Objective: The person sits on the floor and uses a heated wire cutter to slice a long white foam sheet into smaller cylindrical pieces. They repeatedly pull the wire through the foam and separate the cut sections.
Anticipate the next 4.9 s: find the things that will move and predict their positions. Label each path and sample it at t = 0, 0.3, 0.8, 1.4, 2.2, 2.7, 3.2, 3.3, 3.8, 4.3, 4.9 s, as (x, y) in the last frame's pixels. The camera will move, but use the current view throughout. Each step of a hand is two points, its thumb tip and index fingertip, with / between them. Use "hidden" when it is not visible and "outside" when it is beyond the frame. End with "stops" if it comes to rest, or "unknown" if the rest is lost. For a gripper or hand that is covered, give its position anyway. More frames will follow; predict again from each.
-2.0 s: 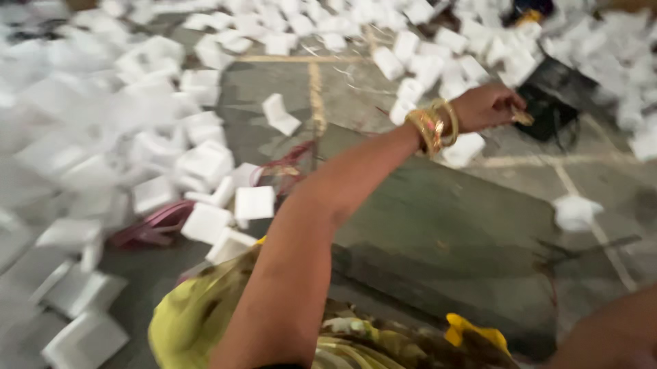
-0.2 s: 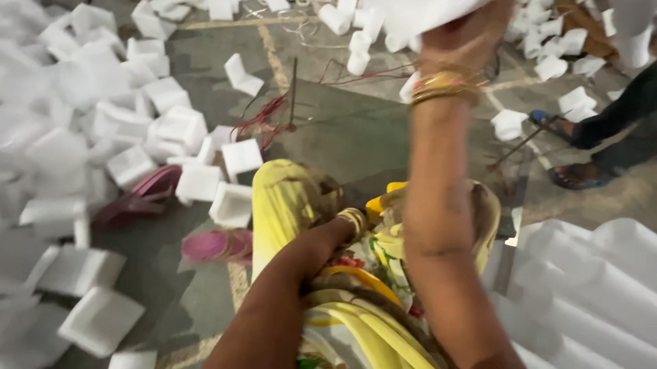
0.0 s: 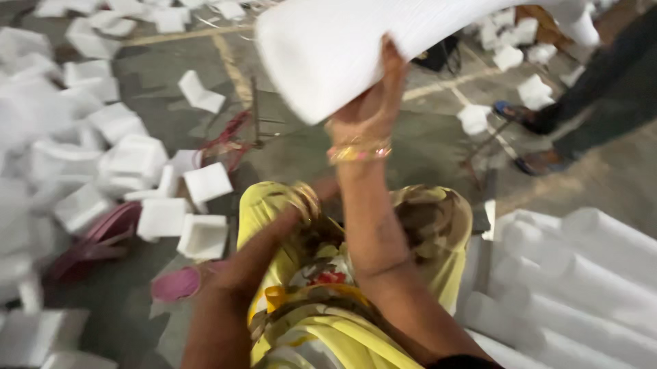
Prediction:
long white foam tube: (354, 43) (376, 64) (351, 100) (266, 93) (325, 86) (495, 94) (466, 82) (448, 87) (448, 91) (447, 81) (429, 80)
left hand: (359, 145)/(371, 138) outside/(292, 13) (304, 163)/(292, 106) (229, 263)/(154, 221) (327, 157)/(282, 92) (420, 160)/(391, 82) (407, 148)/(397, 93) (405, 146)/(394, 95) (406, 149)/(385, 95) (403, 138)/(393, 92) (406, 122)/(390, 75)
right hand: (355, 74)/(406, 37) (289, 150)/(289, 133) (388, 104)/(376, 98) (237, 211)/(232, 169) (309, 215)/(305, 175) (371, 167)/(358, 159) (359, 191)/(379, 176) (358, 191)/(380, 177) (354, 191)/(378, 177) (357, 189)/(376, 183) (360, 185)/(374, 179)

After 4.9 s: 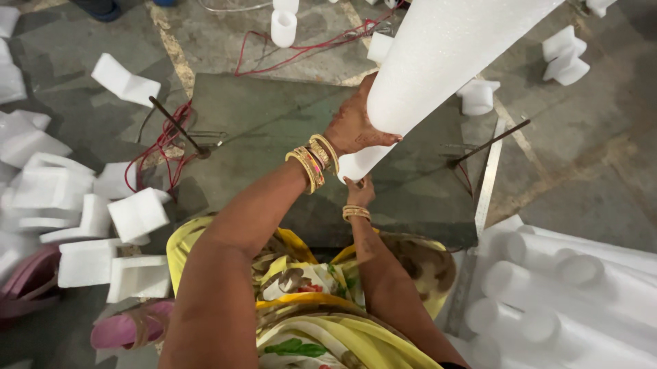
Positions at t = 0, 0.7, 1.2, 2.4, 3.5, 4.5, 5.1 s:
long white foam tube: (436, 62) (426, 48) (400, 38) (330, 31) (312, 22) (238, 49) outside
left hand: (400, 144)/(383, 69) (398, 126)/(372, 52) (376, 111)/(350, 40) (325, 94)/(285, 24) (308, 82)/(265, 11) (173, 57)/outside (194, 232)/(180, 208)
right hand: (344, 176)/(361, 168) (341, 167)/(356, 167) (329, 160)/(342, 157) (297, 164)/(305, 147) (286, 166)/(294, 144) (283, 158)/(316, 94) (317, 136)/(313, 42)

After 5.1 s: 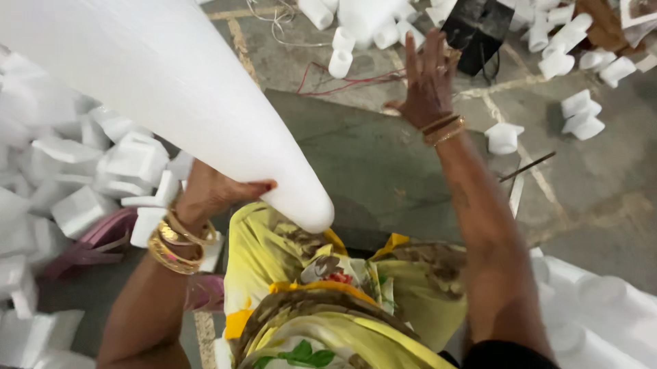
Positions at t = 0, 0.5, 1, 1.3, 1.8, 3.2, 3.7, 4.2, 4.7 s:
long white foam tube: (169, 87) (302, 92) (417, 109) (498, 117) (494, 103) (414, 76) (391, 70) (381, 69) (371, 68)
left hand: (276, 187)/(267, 170) (336, 186)/(324, 134) (401, 181)/(399, 134) (440, 183)/(442, 131) (446, 162)/(446, 112) (401, 120)/(395, 73) (383, 110)/(374, 66) (377, 108)/(366, 63) (371, 104)/(359, 60)
right hand: (368, 142)/(378, 73) (327, 225)/(352, 178) (357, 208)/(387, 195) (376, 200)/(405, 198) (382, 194)/(396, 193) (352, 176)/(365, 171) (341, 177)/(351, 166) (329, 181)/(335, 168) (325, 183)/(333, 166)

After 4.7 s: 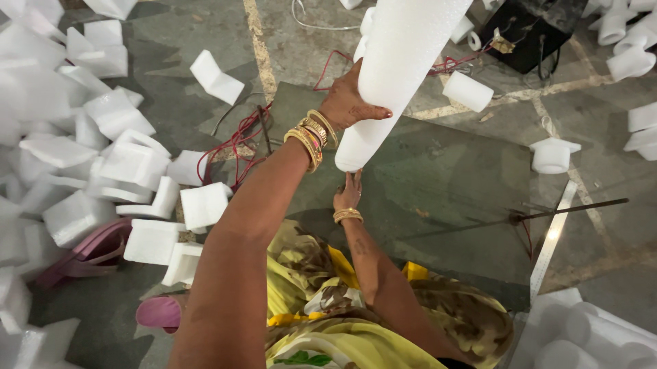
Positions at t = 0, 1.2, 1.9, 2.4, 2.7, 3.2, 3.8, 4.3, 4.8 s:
long white foam tube: (395, 59) (362, 96) (344, 101) (418, 117) (481, 121) (520, 109) (487, 95) (465, 87) (436, 75)
left hand: (390, 117)/(378, 58) (334, 25)/(333, 1) (340, 151)/(335, 81) (432, 195)/(399, 110) (449, 213)/(447, 138) (463, 201)/(466, 128) (461, 170)/(457, 101) (451, 153)/(444, 87) (429, 139)/(419, 73)
right hand: (340, 184)/(349, 167) (365, 200)/(391, 149) (382, 220)/(380, 146) (366, 221)/(389, 199) (384, 218)/(407, 206) (399, 208)/(406, 208) (397, 205)/(401, 200) (390, 199)/(396, 189) (376, 190)/(380, 179)

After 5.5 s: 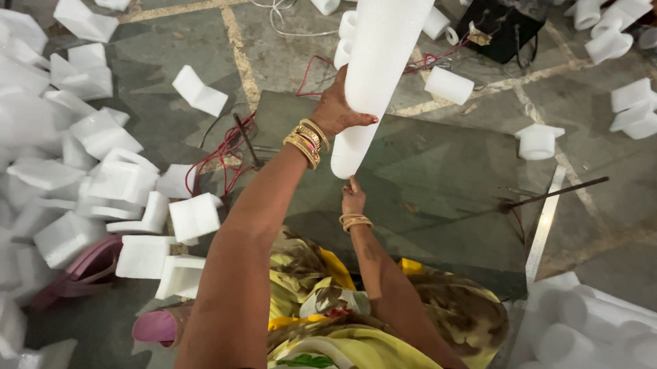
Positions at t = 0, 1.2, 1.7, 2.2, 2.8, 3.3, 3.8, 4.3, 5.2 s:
long white foam tube: (378, 67) (351, 54) (338, 48) (277, 96) (291, 108) (317, 103) (355, 94) (351, 81) (360, 81)
left hand: (377, 122)/(357, 60) (356, 112)/(337, 56) outside (245, 12)/outside (325, 179)/(281, 114) (336, 191)/(308, 140) (355, 187)/(337, 130) (354, 166)/(333, 112) (374, 135)/(349, 86)
right hand: (343, 184)/(351, 170) (329, 190)/(339, 165) (356, 170)/(379, 152) (346, 228)/(339, 181) (305, 201)/(332, 153) (320, 219)/(339, 184) (322, 208)/(344, 191) (319, 196)/(346, 180) (332, 186)/(355, 171)

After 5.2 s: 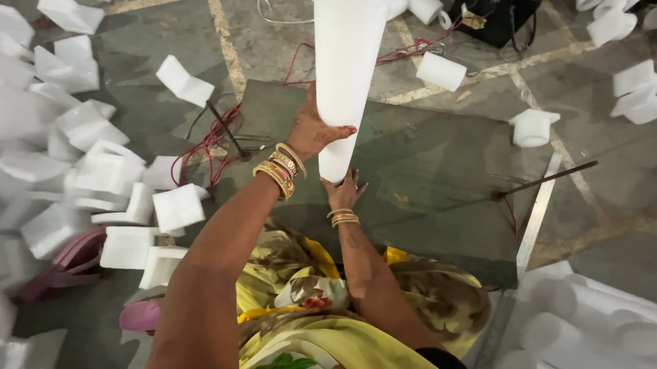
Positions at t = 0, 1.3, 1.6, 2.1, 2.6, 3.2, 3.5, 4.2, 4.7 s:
long white foam tube: (346, 72) (420, 80) (429, 82) (436, 82) (439, 81) (444, 75) (450, 72) (403, 39) (283, 82)
left hand: (355, 130)/(330, 77) (428, 126)/(408, 68) (438, 126)/(418, 66) (441, 129)/(419, 69) (445, 127)/(425, 67) (441, 124)/(423, 63) (445, 122)/(428, 63) outside (285, 130)/(270, 47)
right hand: (321, 180)/(346, 165) (371, 177)/(401, 169) (376, 177)/(405, 169) (378, 177)/(408, 170) (379, 176)/(410, 169) (380, 180)/(409, 175) (373, 181)/(404, 176) (393, 170)/(418, 160) (316, 211)/(346, 153)

